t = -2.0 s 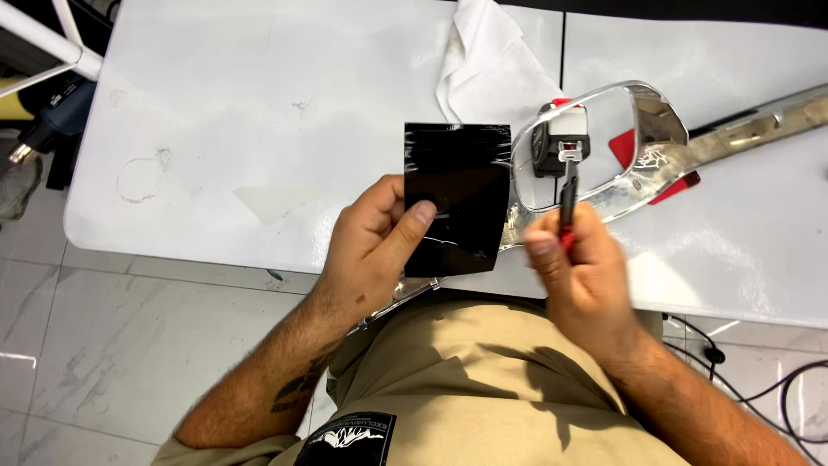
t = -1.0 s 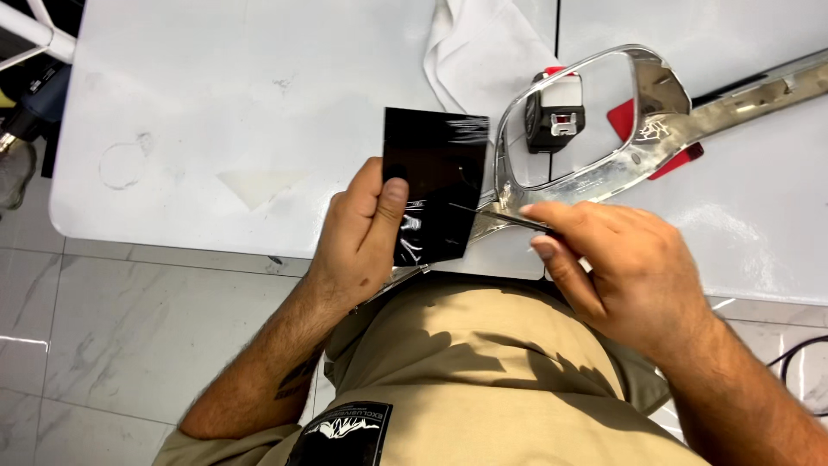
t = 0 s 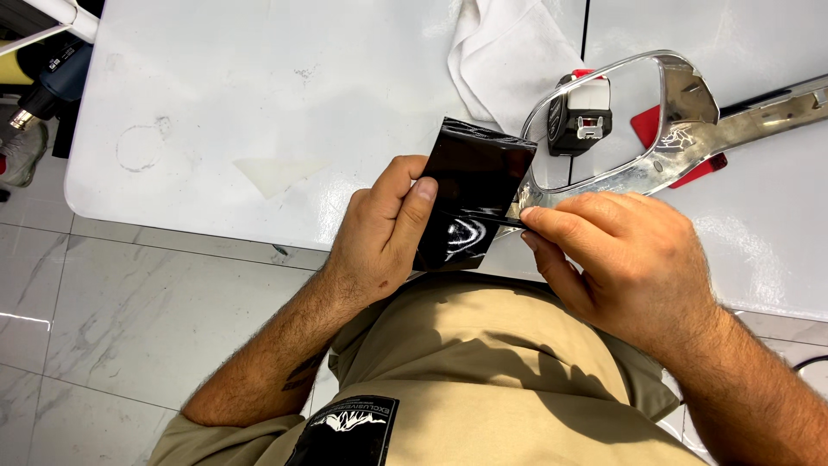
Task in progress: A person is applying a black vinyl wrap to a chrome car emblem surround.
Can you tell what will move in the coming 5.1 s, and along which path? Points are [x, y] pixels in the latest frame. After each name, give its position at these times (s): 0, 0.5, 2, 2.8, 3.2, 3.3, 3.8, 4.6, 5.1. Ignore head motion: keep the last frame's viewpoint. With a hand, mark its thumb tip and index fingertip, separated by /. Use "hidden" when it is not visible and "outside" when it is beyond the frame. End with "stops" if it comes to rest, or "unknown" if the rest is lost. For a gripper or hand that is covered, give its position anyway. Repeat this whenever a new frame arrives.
black and red utility knife: [515, 223] [506, 224] [595, 127] [543, 202] [538, 206] [535, 209] [532, 201] [781, 208] [767, 222]
black vinyl piece: [471, 194] [467, 201] [476, 222] [467, 174] [460, 186] [459, 187] [452, 189] [310, 152] [434, 260]
left hand: [425, 186]/[438, 190] [422, 187]/[432, 197] [481, 211]/[450, 193] [447, 141]/[439, 156] [452, 149]/[457, 152] [451, 151]/[460, 151] [449, 154]/[452, 163] [323, 112]/[307, 102] [441, 233]/[439, 205]
right hand: [531, 229]/[530, 219] [527, 225]/[530, 230] [525, 207]/[575, 186] [565, 220]/[553, 201] [559, 223]/[550, 206] [556, 226]/[546, 208] [560, 216]/[550, 207] [779, 222]/[795, 204] [572, 258]/[581, 216]

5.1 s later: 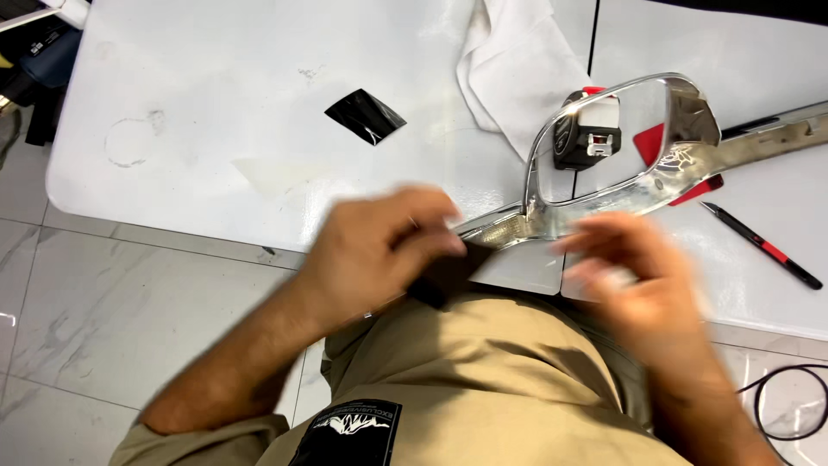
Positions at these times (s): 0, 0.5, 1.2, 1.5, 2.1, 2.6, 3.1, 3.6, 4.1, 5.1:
black vinyl piece: [450, 272] [471, 267] [455, 270] [439, 273] [478, 287] [532, 225] [542, 176] [512, 213] [508, 216] [508, 279]
left hand: [459, 245]/[457, 217] [453, 246]/[453, 250] [455, 267]/[461, 266] [471, 291]/[449, 283] [492, 258]/[490, 259] [475, 161]/[465, 180] [509, 160]/[513, 152] [494, 201]/[501, 185] [495, 200]/[499, 184] [477, 271]/[483, 259]
right hand: [583, 273]/[593, 232] [510, 255]/[490, 250] [474, 289]/[466, 293] [481, 301]/[513, 314] [513, 287]/[523, 283] [547, 240]/[554, 237] [558, 183]/[566, 232] [521, 207]/[528, 249] [527, 212]/[539, 250] [537, 270]/[538, 271]

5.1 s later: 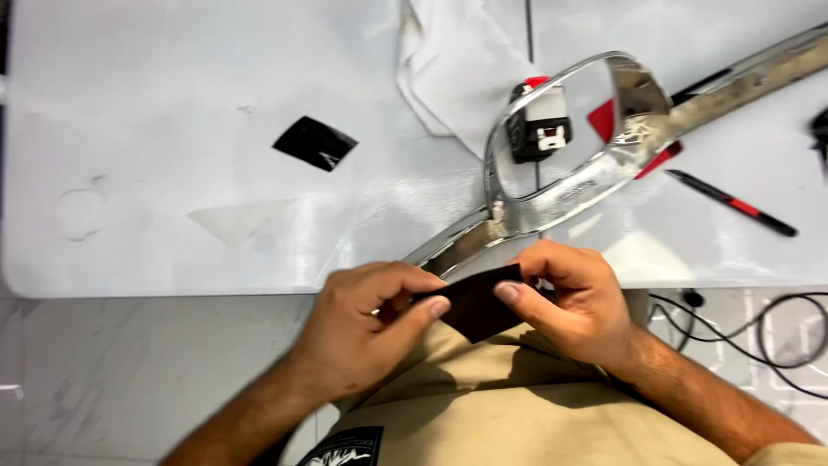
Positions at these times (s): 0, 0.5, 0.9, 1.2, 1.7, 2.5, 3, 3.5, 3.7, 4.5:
black vinyl piece: [476, 303] [492, 320] [472, 309] [468, 317] [476, 336] [480, 332] [480, 332] [471, 330] [469, 364] [298, 327]
left hand: [442, 304]/[447, 289] [484, 297]/[485, 289] [510, 306]/[499, 292] [497, 315]/[487, 295] [476, 309]/[470, 302] [460, 302]/[468, 310] [465, 305]/[455, 311] [447, 308]/[444, 315] [436, 317]/[434, 330] [222, 340]/[219, 337]
right hand: [504, 286]/[506, 286] [502, 304]/[481, 298] [500, 300]/[504, 313] [492, 313]/[481, 307] [488, 321]/[472, 306] [487, 314]/[480, 302] [485, 314]/[476, 301] [479, 333]/[462, 312] [480, 334]/[458, 316] [506, 187]/[520, 176]

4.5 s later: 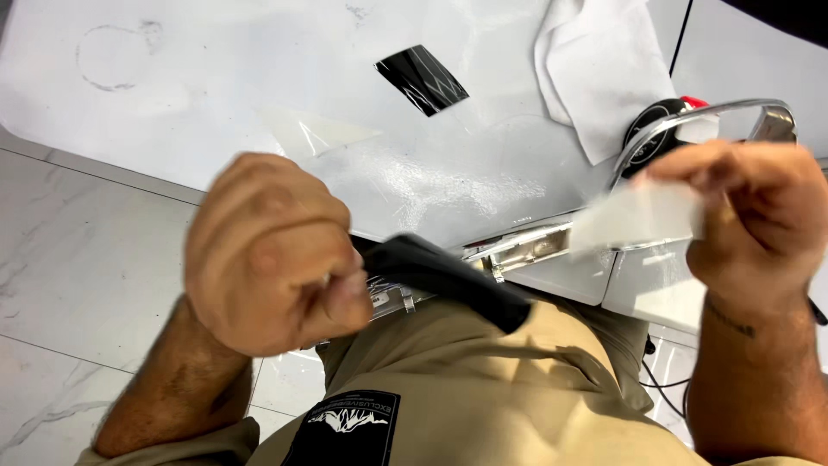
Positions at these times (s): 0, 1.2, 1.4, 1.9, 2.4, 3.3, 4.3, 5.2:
chrome emblem surround trim: [556, 237] [681, 227] [692, 227] [737, 113] [632, 80] [659, 107] [687, 130] [697, 155]
black vinyl piece: [446, 278] [712, 357] [748, 371] [813, 365] [586, 252] [538, 214] [553, 182] [570, 194]
translucent backing liner: [637, 216] [470, 14] stops
left hand: [363, 267]/[340, 261] [614, 214]/[612, 196] [616, 246]/[629, 219] [648, 233]/[641, 193] [591, 113]/[576, 117] [529, 202]/[513, 179] [556, 142]/[541, 135] [587, 169]/[582, 161]
right hand: [694, 201]/[691, 193] [745, 349]/[750, 344] [792, 369]/[798, 360] outside [613, 248]/[625, 233] [559, 205]/[570, 200] [561, 200]/[569, 200] [583, 206]/[599, 217]

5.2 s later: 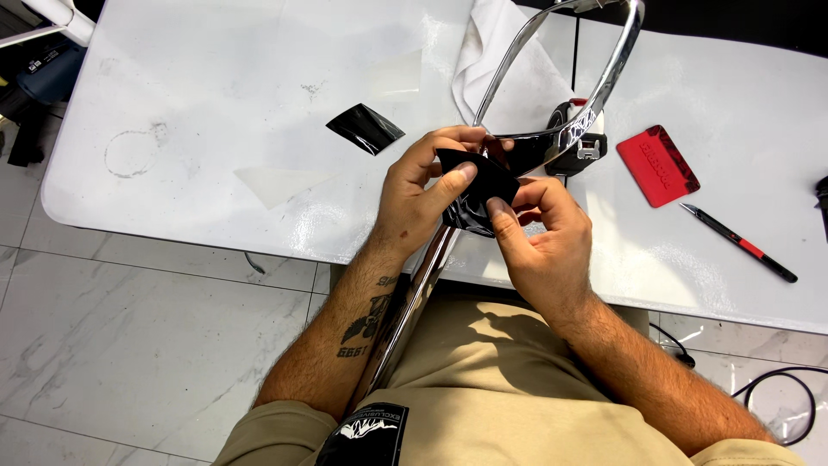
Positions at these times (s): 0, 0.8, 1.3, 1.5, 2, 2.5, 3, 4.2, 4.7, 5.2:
chrome emblem surround trim: [559, 138] [556, 138] [546, 132] [545, 130] [530, 116] [526, 107] [542, 141] [558, 115] [548, 111] [545, 108]
black vinyl piece: [476, 190] [483, 173] [479, 169] [478, 169] [465, 165] [465, 164] [472, 176] [495, 148] [485, 147] [476, 145]
red squeegee card: [657, 166] [657, 166] [657, 166] [657, 166] [657, 166] [656, 163] [673, 124] [489, 174] [484, 161] [489, 193]
left hand: [476, 166]/[475, 161] [481, 151]/[475, 149] [474, 149]/[474, 137] [471, 148]/[472, 135] [465, 159]/[465, 126] [472, 158]/[451, 104] [451, 240]/[451, 186] [470, 220]/[459, 161] [461, 233]/[459, 163] [459, 233]/[462, 163]
right hand: [494, 199]/[511, 207] [495, 190]/[509, 200] [483, 186]/[501, 199] [479, 185]/[499, 198] [475, 193]/[491, 185] [642, 177]/[696, 144] [677, 148]/[694, 148] [492, 197]/[493, 193] [486, 188]/[485, 173] [492, 212]/[494, 206]

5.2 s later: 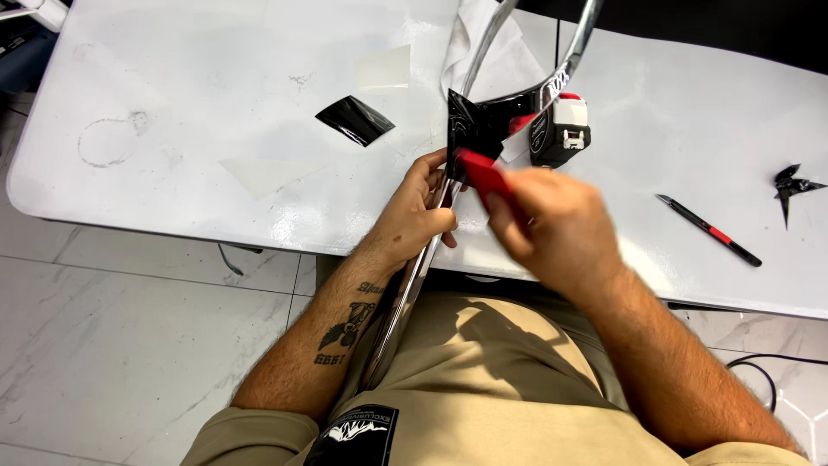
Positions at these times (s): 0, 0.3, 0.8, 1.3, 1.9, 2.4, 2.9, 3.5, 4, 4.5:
chrome emblem surround trim: [538, 97] [524, 88] [559, 106] [555, 119] [556, 126] [556, 118] [554, 109] [551, 100] outside [468, 171]
black vinyl piece: [471, 133] [467, 129] [490, 130] [502, 140] [499, 147] [505, 145] [498, 133] [495, 132] outside [532, 208]
red squeegee card: [486, 177] [468, 168] [502, 139] [525, 139] [520, 163] [521, 151] [525, 208] [645, 97] [601, 87] [520, 69]
left hand: [454, 220]/[456, 152] [451, 218]/[455, 157] [466, 211]/[460, 149] [475, 216]/[467, 149] [478, 219]/[471, 152] [478, 217]/[470, 149] [462, 213]/[458, 151] [457, 219]/[457, 147] [484, 114]/outside [481, 239]/[433, 151]
right hand: [490, 194]/[492, 189] [475, 190]/[476, 184] [487, 167]/[508, 184] [514, 155]/[537, 173] [510, 171]/[533, 197] [513, 149]/[536, 173] [516, 204]/[540, 224] [658, 80]/[630, 38] unknown

